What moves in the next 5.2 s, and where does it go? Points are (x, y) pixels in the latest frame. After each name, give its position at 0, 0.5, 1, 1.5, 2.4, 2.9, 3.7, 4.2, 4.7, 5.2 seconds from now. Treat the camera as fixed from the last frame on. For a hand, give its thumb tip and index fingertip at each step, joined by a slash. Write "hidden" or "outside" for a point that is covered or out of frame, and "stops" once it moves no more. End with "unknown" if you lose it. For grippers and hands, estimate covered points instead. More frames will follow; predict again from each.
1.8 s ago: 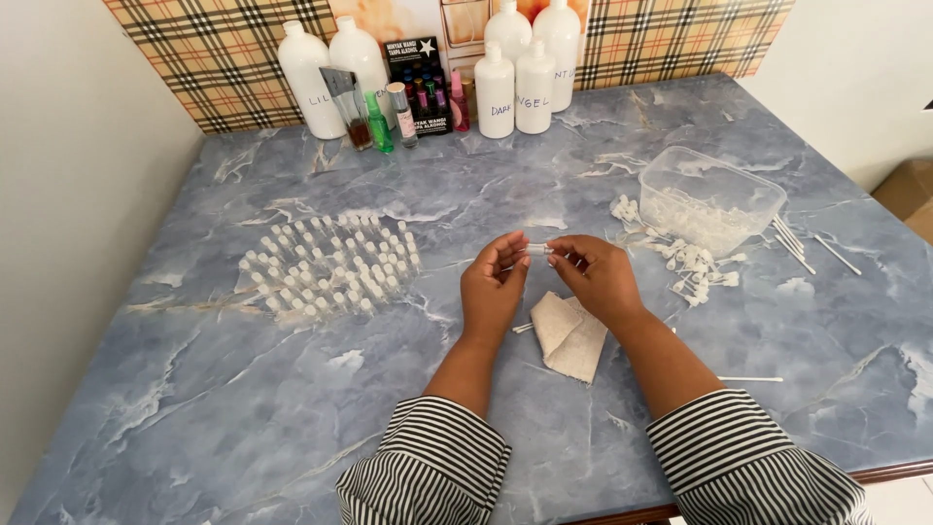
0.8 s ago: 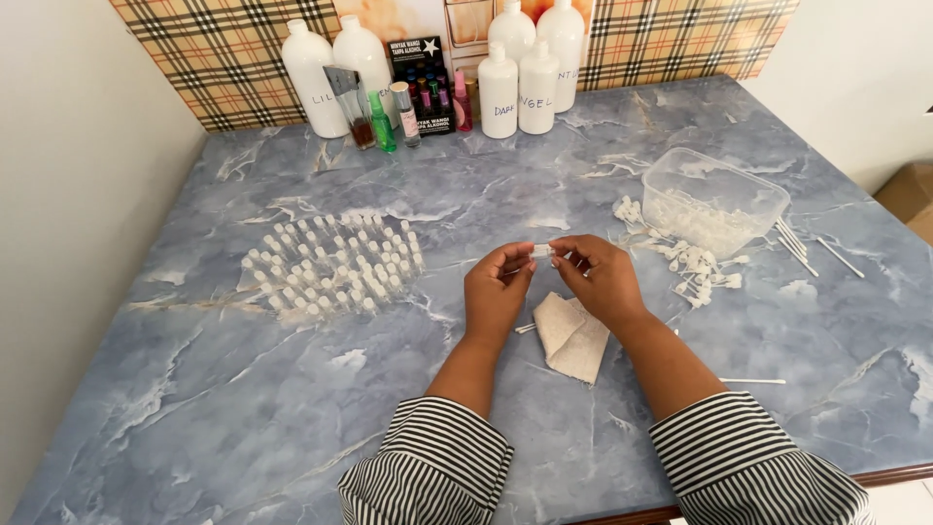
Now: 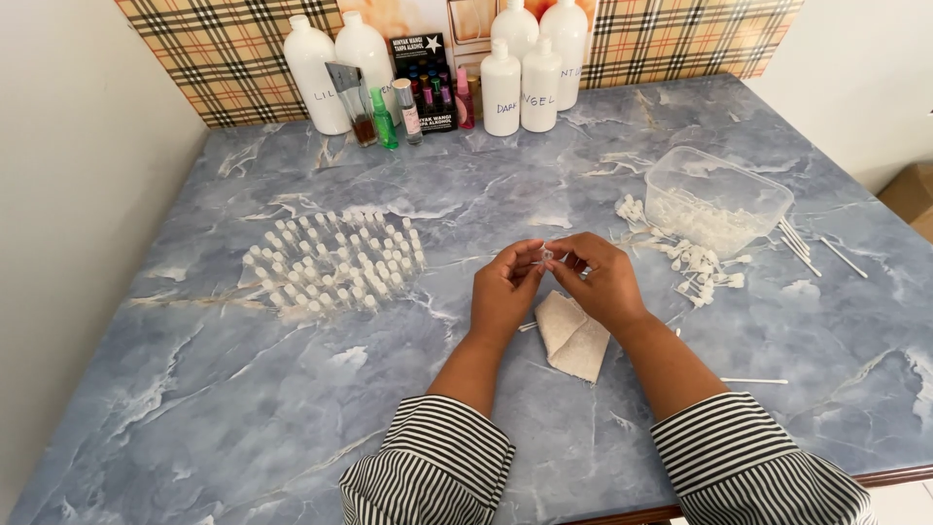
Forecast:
small clear glass vial: (545, 254) (544, 259) (544, 258) (552, 251) (516, 251) (546, 256) (543, 251) (541, 247) (535, 246) (517, 237)
cream wiping cloth: (571, 337) (571, 337) (571, 337) (571, 337) (580, 339) (563, 278) (550, 286) (553, 281) (576, 268) (538, 269)
left hand: (544, 267)/(542, 240) (542, 266)/(542, 239) (540, 265)/(539, 237) (549, 264)/(546, 243) (528, 249)/(523, 237) (553, 263)/(548, 246) (540, 257)/(536, 244) (546, 256)/(540, 241) (539, 253)/(536, 240) (518, 244)/(513, 232)
right hand: (550, 263)/(549, 246) (545, 265)/(546, 249) (544, 266)/(544, 252) (555, 252)/(552, 237) (563, 307)/(558, 300) (566, 248)/(568, 236) (551, 253)/(550, 243) (558, 249)/(555, 236) (593, 232)/(598, 212) (556, 280)/(556, 267)

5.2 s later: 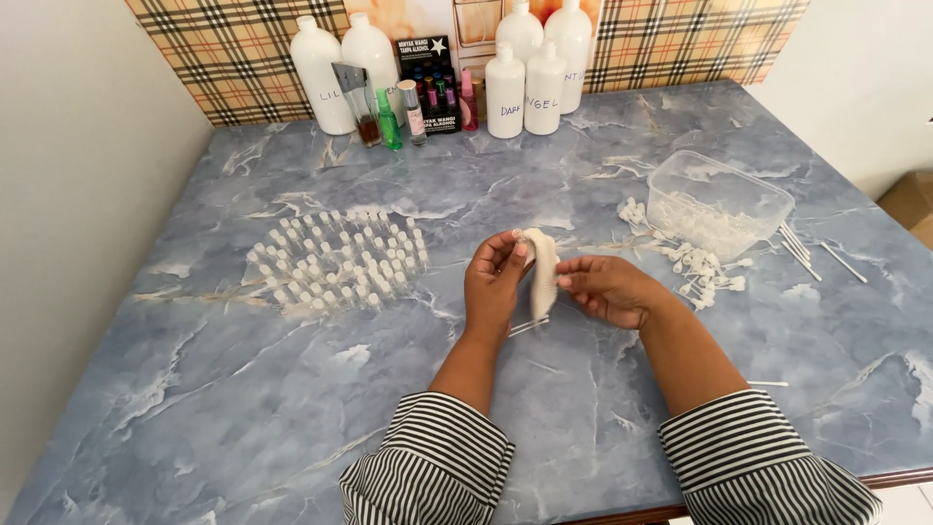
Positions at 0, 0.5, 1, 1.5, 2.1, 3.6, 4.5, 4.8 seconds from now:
small clear glass vial: (520, 239) (524, 239) (539, 242) (538, 241) (535, 241) (532, 240) (533, 244) (537, 249)
cream wiping cloth: (541, 271) (562, 266) (568, 262) (560, 272) stops
left hand: (522, 246)/(516, 234) (525, 243)/(519, 233) (544, 249)/(536, 236) (537, 249)/(533, 238) (536, 248)/(526, 234) (535, 251)/(523, 231) (534, 251)/(529, 236) (544, 253)/(537, 242)
right hand: (559, 282)/(558, 270) (555, 269)/(550, 267) (560, 244)/(560, 239) (554, 252)/(560, 257) (550, 258)/(563, 270) stops

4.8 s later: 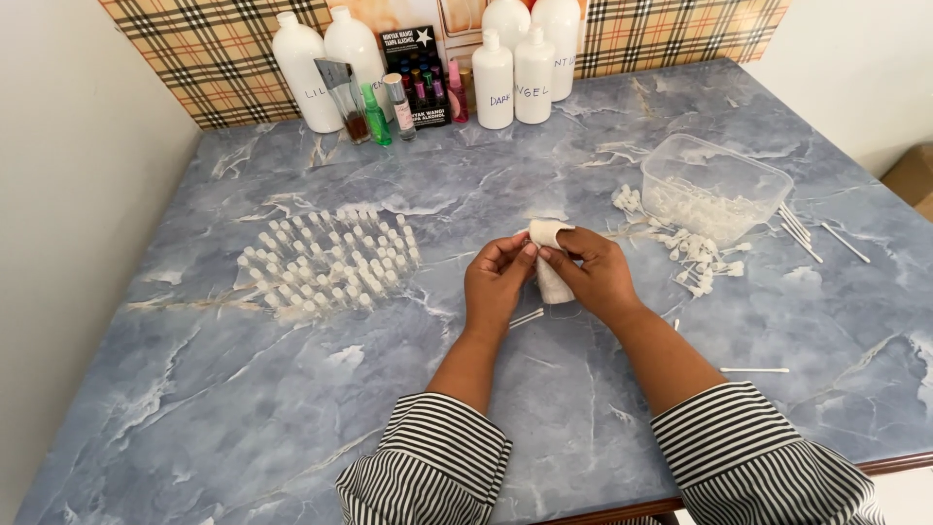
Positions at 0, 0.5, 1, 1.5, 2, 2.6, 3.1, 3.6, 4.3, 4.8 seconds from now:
right hand: (544, 250)/(551, 257) (545, 252)/(551, 249) (547, 256)/(555, 252) (544, 254)/(558, 254) (549, 255)/(555, 253) (542, 254)/(559, 255) (547, 244)/(551, 237) (552, 246)/(565, 245) (549, 246)/(552, 233) (547, 248)/(552, 236)

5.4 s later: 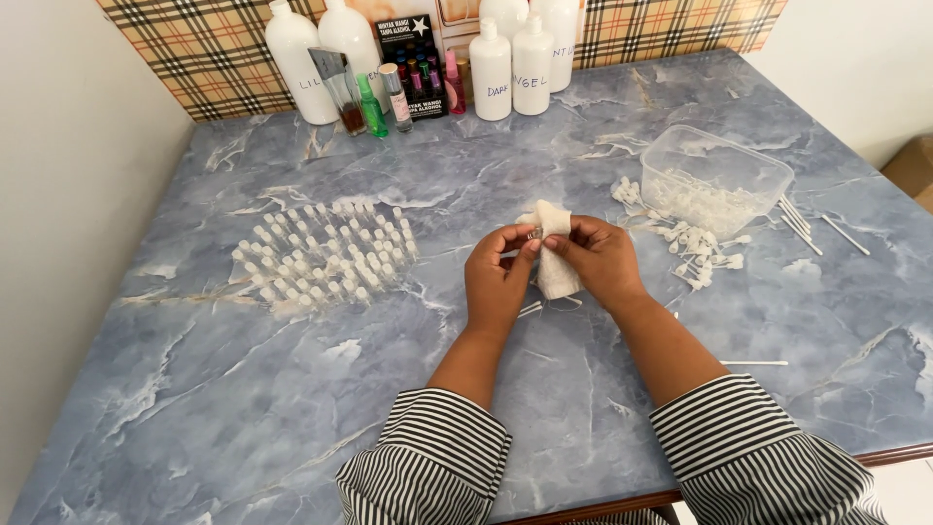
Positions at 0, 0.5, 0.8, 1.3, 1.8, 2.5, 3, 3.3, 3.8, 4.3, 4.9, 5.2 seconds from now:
small clear glass vial: (532, 235) (515, 232) (518, 236) (516, 238) (512, 236) (518, 247) (522, 248) (512, 245) (515, 251) stops
white cotton swab: (556, 294) (556, 294) (556, 294) hidden hidden (575, 217) (553, 230) (535, 238) (537, 249) stops
left hand: (538, 238)/(531, 227) (518, 234)/(517, 222) (514, 239)/(519, 222) (516, 243)/(519, 224) (516, 241)/(516, 221) (530, 249)/(531, 232) (533, 252)/(533, 234) (527, 250)/(522, 229) (528, 256)/(525, 233) stops
right hand: (547, 239)/(549, 225) (572, 232)/(575, 224) (570, 258)/(566, 218) (537, 289)/(546, 283) (547, 291)/(547, 290) (579, 213)/(590, 194) (569, 221)/(578, 212) (554, 233)/(563, 223) (550, 249)/(543, 243) stops

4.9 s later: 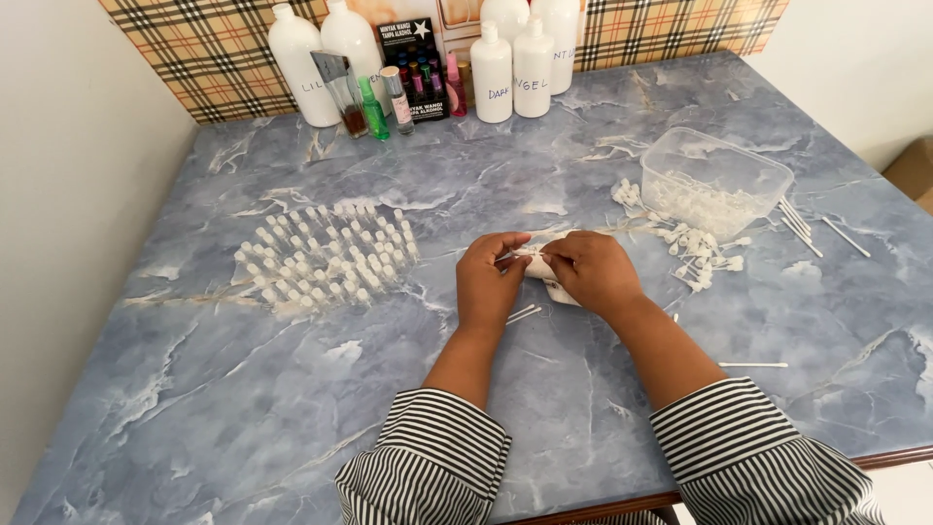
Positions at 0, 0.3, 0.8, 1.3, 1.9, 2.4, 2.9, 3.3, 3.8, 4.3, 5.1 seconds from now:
cream wiping cloth: (551, 273) (551, 273) (551, 273) (551, 273) (551, 273) (551, 273) (551, 273) (551, 273) (551, 273) (546, 258) (546, 292)
white cotton swab: (536, 252) (538, 251) (538, 253) (538, 253) (538, 253) (538, 254) (538, 254) (538, 252) (561, 256) (525, 325) (525, 325)
left hand: (528, 258)/(526, 238) (529, 260)/(528, 238) (529, 260)/(529, 239) (530, 261)/(529, 239) (530, 261)/(528, 239) (529, 260)/(528, 240) (529, 259)/(528, 239) (529, 259)/(528, 238) (513, 245)/(510, 225) (520, 248)/(514, 229) (526, 256)/(522, 238)
right hand: (552, 256)/(545, 253) (551, 253)/(548, 250) (553, 252)/(549, 250) (554, 252)/(552, 250) (554, 254)/(550, 252) (552, 257)/(551, 255) (553, 255)/(551, 255) (553, 254)/(552, 253) (554, 256)/(558, 258) (530, 292)/(538, 290) (537, 272)/(531, 260)

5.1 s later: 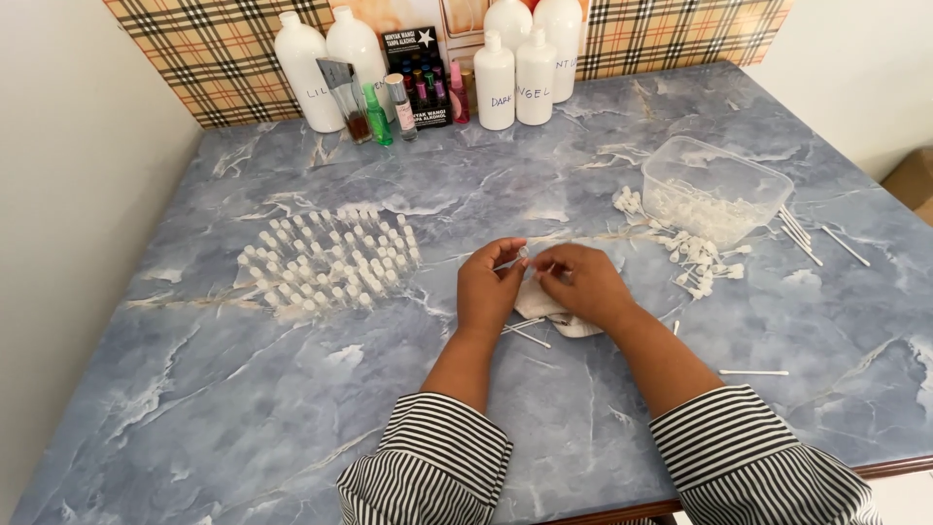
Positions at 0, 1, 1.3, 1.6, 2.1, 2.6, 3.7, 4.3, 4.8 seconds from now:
small white plastic stopper: hidden hidden hidden hidden hidden hidden (640, 220) (539, 250) (505, 248)
left hand: (529, 262)/(525, 243) (521, 271)/(515, 236) (523, 267)/(513, 233) (503, 245)/(494, 218) (636, 248)/(644, 228) (664, 246)/(668, 234) (647, 224)/(655, 212) (542, 258)/(531, 241) (511, 259)/(504, 238)
right hand: (540, 278)/(533, 266) (531, 286)/(525, 245) (534, 283)/(526, 243) (556, 259)/(548, 232) (686, 228)/(676, 223) (680, 247)/(670, 236) (661, 216)/(657, 206) (548, 254)/(541, 246) (517, 328)/(522, 321)

